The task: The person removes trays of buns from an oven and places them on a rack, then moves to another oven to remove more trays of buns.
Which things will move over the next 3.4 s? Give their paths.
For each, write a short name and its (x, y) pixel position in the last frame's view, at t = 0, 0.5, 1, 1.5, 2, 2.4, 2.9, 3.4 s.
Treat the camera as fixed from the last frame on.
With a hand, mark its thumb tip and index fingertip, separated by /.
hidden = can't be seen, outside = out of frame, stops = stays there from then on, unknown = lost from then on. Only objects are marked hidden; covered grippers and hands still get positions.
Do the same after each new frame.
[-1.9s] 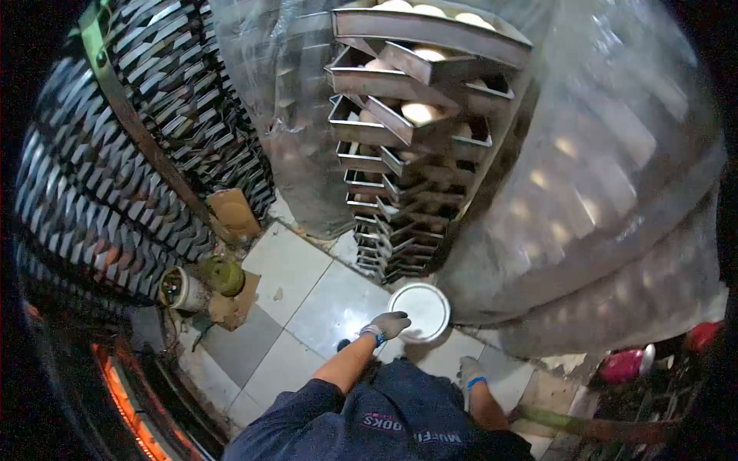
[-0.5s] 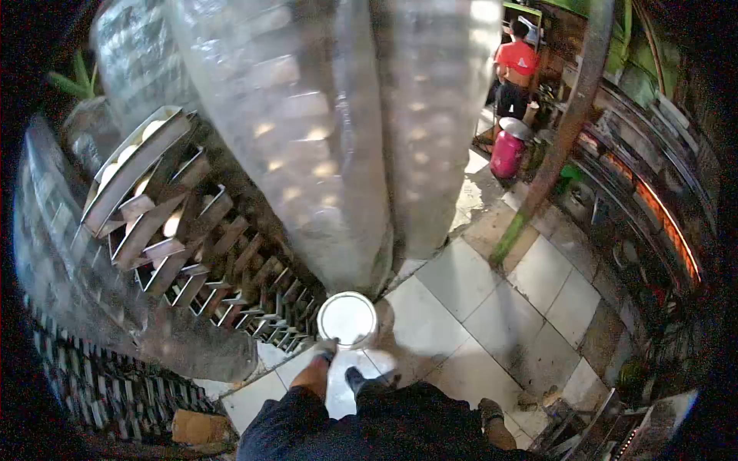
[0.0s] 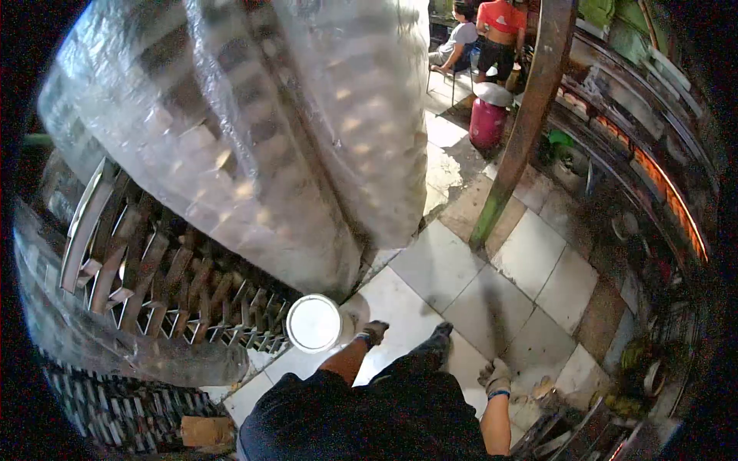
left hand: (387, 325)/(387, 329) (443, 286)/(439, 290) (506, 245)/(501, 249) (535, 225)/(532, 227) (593, 148)/(588, 154) (600, 182)/(595, 186) (594, 244)/(591, 250) (609, 253)/(608, 258)
right hand: (495, 359)/(491, 364) (528, 378)/(531, 376) (574, 305)/(574, 302) (600, 230)/(599, 235) (627, 272)/(622, 277) (631, 210)/(630, 214) (631, 169)/(628, 170) (648, 270)/(646, 272)

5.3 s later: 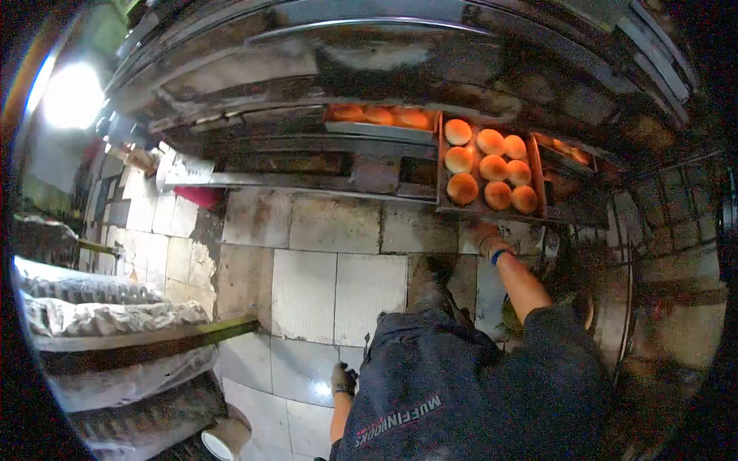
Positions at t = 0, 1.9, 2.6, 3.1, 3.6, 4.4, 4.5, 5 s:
dark tray of nine browned buns: (490, 167) (491, 157) (490, 132) stops
left hand: (340, 361)/(346, 361) (345, 325)/(343, 324) (364, 356)/(360, 355) (310, 367)/(316, 364) (296, 359)/(296, 358) (222, 354)/(225, 352) (227, 364)/(232, 364) (233, 342)/(233, 337)
right hand: (470, 234)/(470, 219) (486, 182)/(491, 185) (394, 209)/(394, 203) (339, 270)/(350, 262) (331, 251)/(336, 247) (266, 234)/(274, 232) (282, 243)/(291, 238) (309, 294)/(320, 299)

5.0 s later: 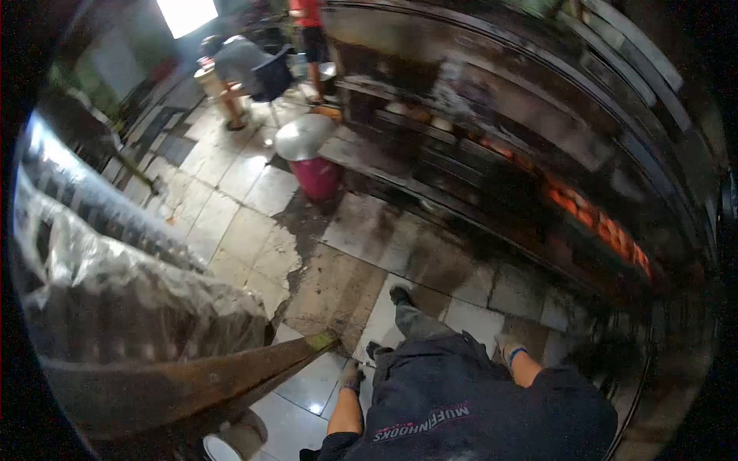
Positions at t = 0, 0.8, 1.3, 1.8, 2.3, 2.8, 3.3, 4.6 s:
dark tray of nine browned buns: (615, 237) (615, 237) (615, 237) (615, 237) (615, 237) (608, 259) (615, 259) (658, 307)
dark tray of nine golden buns: (505, 153) (504, 174) (500, 176) (504, 193) (516, 202) (565, 247) (550, 251) (616, 245)
left hand: (361, 367)/(357, 361) (353, 316)/(354, 323) (380, 334)/(380, 335) (430, 344)/(428, 345) (508, 239)/(506, 236) (557, 292)/(552, 290) (543, 298)/(538, 296) (597, 273)/(596, 279)
right hand: (497, 334)/(499, 340) (506, 155)/(508, 154) (496, 204)/(496, 204) (522, 300)/(521, 298) (584, 332)/(580, 334) (622, 263)/(621, 263) (611, 295)/(610, 294) (650, 341)/(644, 339)

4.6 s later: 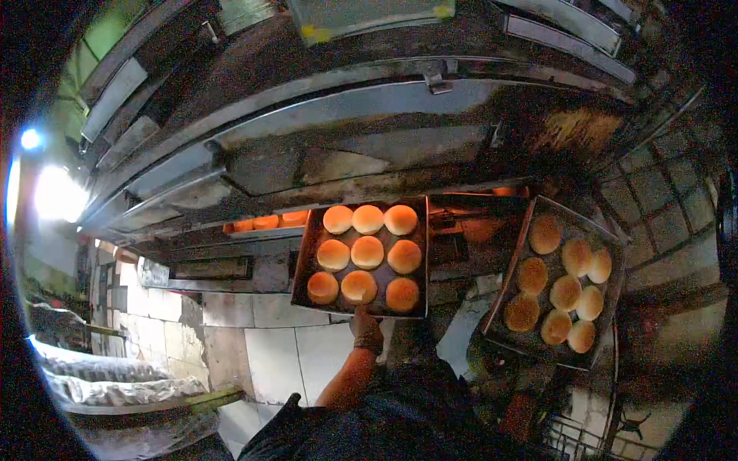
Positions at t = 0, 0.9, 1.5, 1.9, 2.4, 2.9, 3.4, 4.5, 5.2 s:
dark tray of nine browned buns: (559, 288) (453, 324) (226, 332) (203, 292) (208, 267) (220, 255) (220, 254) (223, 248) (221, 246)
dark tray of nine golden buns: (366, 255) (351, 230) hidden hidden hidden hidden hidden hidden hidden
light metal tray of nine golden buns: (265, 224) (265, 224) (265, 224) (265, 224) (265, 224) (265, 224) (265, 224) (265, 224) (271, 240)
left hand: (361, 301)/(371, 305) (351, 361)/(357, 349) (230, 396)/(230, 389) (189, 341)/(193, 339) (170, 338)/(174, 335) (170, 373)/(171, 372) (172, 358)/(172, 355) (180, 364)/(185, 367) (205, 280)/(208, 273)
right hand: (555, 353)/(546, 345) (458, 386)/(450, 377) (250, 362)/(252, 365) (209, 325)/(209, 326) (203, 294)/(203, 297) (212, 289)/(216, 282) (212, 279)/(217, 275) (221, 280)/(226, 273) (284, 239)/(294, 235)

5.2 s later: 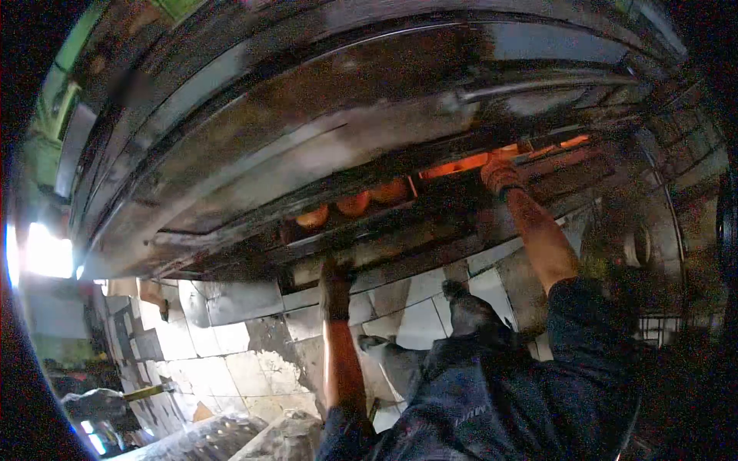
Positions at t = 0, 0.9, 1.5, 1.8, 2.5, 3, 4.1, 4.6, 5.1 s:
light metal tray of nine golden buns: (467, 164) (491, 193) (491, 193) (491, 193) (491, 193) (491, 193) (491, 193) (491, 193) (515, 225)
dark tray of nine pale buns: hidden hidden (222, 263) (254, 246) (206, 294) (232, 285) (361, 369) (599, 223) (655, 234)
left hand: (341, 263)/(339, 254) (381, 435)/(382, 432) (274, 406)/(276, 403) (322, 429)/(331, 431) (226, 412)/(229, 411) (287, 319)/(289, 322) (303, 419)/(304, 416) (491, 294)/(487, 286) (547, 273)/(543, 266)
right hand: (479, 160)/(483, 155) (471, 274)/(473, 267) (244, 256)/(244, 240) (256, 227)/(261, 213) (250, 309)/(256, 296) (306, 318)/(307, 308) (458, 343)/(449, 338) (618, 281)/(611, 278) (658, 295)/(654, 290)

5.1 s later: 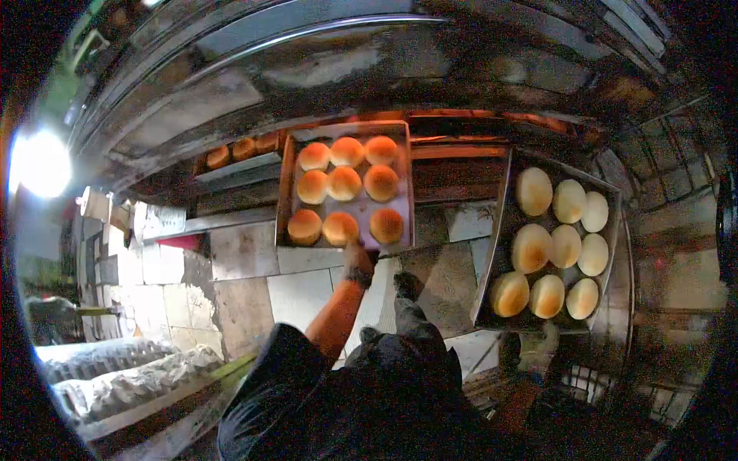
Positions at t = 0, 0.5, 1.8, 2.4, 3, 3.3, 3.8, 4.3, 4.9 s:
light metal tray of nine golden buns: (344, 186) (232, 288) (165, 227) (181, 204) (184, 178) stops
dark tray of nine pale buns: (557, 245) (387, 221) (314, 142) (314, 142) hidden hidden hidden hidden hidden
dark tray of nine unevenly browned buns: hidden (545, 128) (545, 128) (545, 128) (545, 128) (545, 128) (552, 136) (571, 135) (572, 175)
left hand: (377, 244)/(374, 236) (267, 352)/(268, 347) (166, 262)/(167, 263) (173, 232)/(179, 232) (279, 283)/(287, 277) (316, 302)/(320, 302) (393, 261)/(388, 257) (469, 341)/(466, 343) (490, 283)/(484, 278)
right hand: (550, 325)/(546, 317) (430, 272)/(415, 269) (320, 215)/(326, 215) (347, 349)/(347, 349) (439, 319)/(448, 312) (506, 206)/(511, 198) (537, 142)/(539, 139) (563, 152)/(563, 143) (574, 216)/(569, 212)

